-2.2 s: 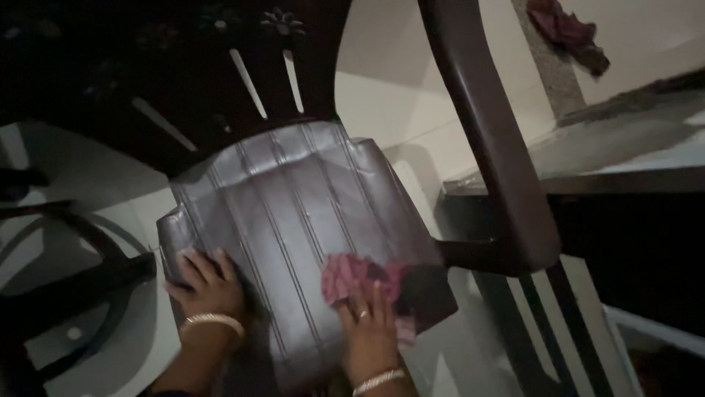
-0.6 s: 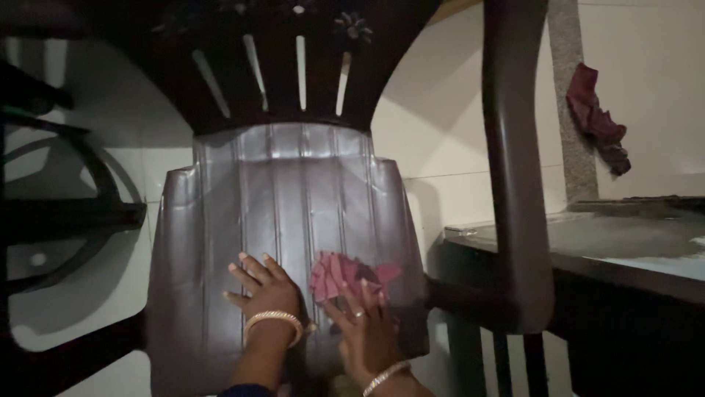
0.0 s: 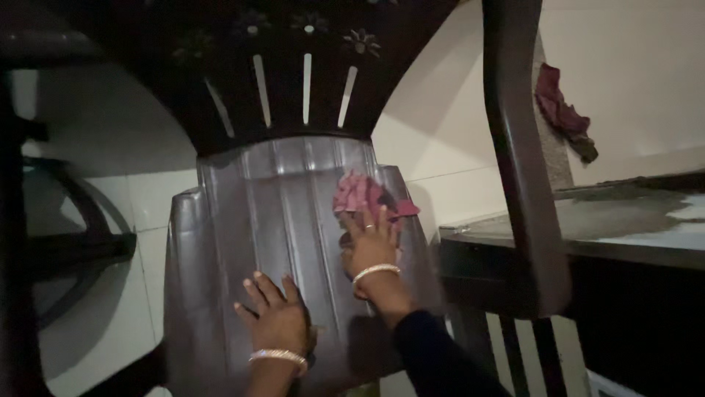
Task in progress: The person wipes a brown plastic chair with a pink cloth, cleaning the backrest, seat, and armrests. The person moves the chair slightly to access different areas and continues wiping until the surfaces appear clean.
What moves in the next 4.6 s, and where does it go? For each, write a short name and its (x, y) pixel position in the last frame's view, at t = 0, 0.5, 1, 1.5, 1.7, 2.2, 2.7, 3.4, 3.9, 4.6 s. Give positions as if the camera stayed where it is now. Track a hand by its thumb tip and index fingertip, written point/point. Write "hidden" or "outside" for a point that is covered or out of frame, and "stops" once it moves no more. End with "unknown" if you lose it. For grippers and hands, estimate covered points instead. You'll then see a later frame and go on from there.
pink checked cloth: (366, 201) (284, 291) (276, 241) (412, 242) (370, 271) (421, 279) (335, 312) (230, 369) (340, 325) (268, 349)
left hand: (318, 328)/(276, 276) (254, 307)/(221, 270) (250, 299)/(215, 269) (301, 323)/(267, 298) (314, 312)/(275, 290) (345, 319)/(292, 283) (339, 329)/(285, 283) (211, 386)/(187, 364) (216, 393)/(197, 371) outside
right hand: (348, 251)/(344, 210) (287, 339)/(272, 307) (258, 281)/(252, 263) (401, 296)/(392, 259) (349, 330)/(351, 281) (428, 339)/(411, 301) (336, 375)/(332, 347) outside/(221, 395) (324, 395)/(335, 339) outside/(256, 375)

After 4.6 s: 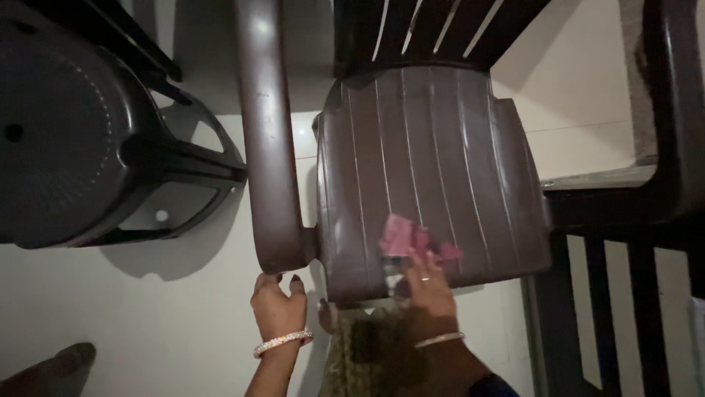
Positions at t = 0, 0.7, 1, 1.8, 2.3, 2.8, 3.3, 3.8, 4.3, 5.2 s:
pink checked cloth: (413, 247) (323, 277) (308, 189) (228, 149) outside (225, 8) outside outside outside outside
left hand: (294, 278)/(282, 269) (255, 238)/(270, 231) (223, 225)/(265, 213) (178, 179)/(234, 171) (209, 176)/(240, 195) (203, 45)/(213, 75) (219, 1)/(206, 50) outside/(172, 15) outside outside
right hand: (403, 299)/(404, 267) (329, 248)/(316, 272) (283, 266)/(295, 212) (226, 229)/(220, 200) (221, 48)/(215, 15) (245, 100)/(199, 45) outside outside outside outside

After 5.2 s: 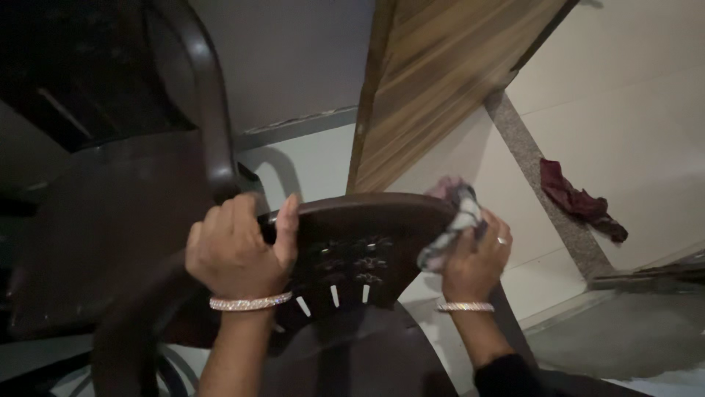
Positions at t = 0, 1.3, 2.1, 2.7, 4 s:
pink checked cloth: (454, 223) (437, 197) (539, 334) (499, 241) (497, 311)
left hand: (294, 193)/(257, 213) (299, 188)/(271, 222) (476, 225)/(451, 195) (513, 249)/(480, 228) (471, 237)/(460, 207)
right hand: (466, 227)/(480, 210) (447, 218)/(463, 188) (508, 363)/(549, 335) (470, 278)/(511, 245) (483, 338)/(521, 298)

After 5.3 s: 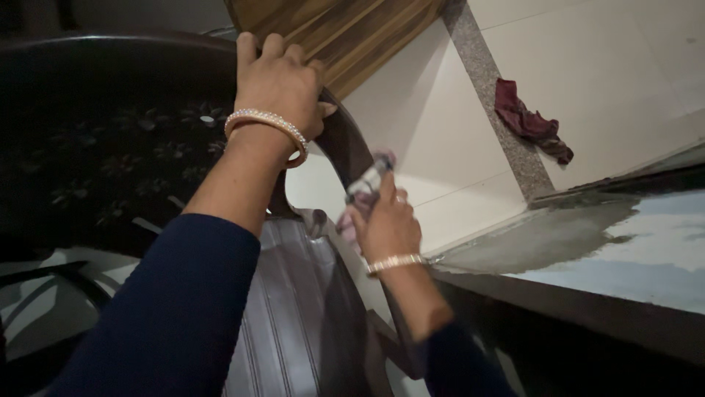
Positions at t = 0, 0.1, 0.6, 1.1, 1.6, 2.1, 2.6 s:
pink checked cloth: (367, 193) (378, 219) (409, 258) (438, 336) (440, 362) (425, 367) (435, 345)
left hand: (325, 109)/(310, 75) (326, 109)/(308, 76) (341, 147)/(355, 112) (416, 265)/(406, 239) (410, 348)/(418, 257) (410, 351)/(413, 268) (407, 352)/(419, 275)
right hand: (349, 213)/(392, 173) (362, 243)/(402, 204) (384, 292)/(430, 249) (407, 373)/(455, 330) (456, 363)/(431, 360) (441, 364)/(421, 349) (427, 351)/(405, 349)

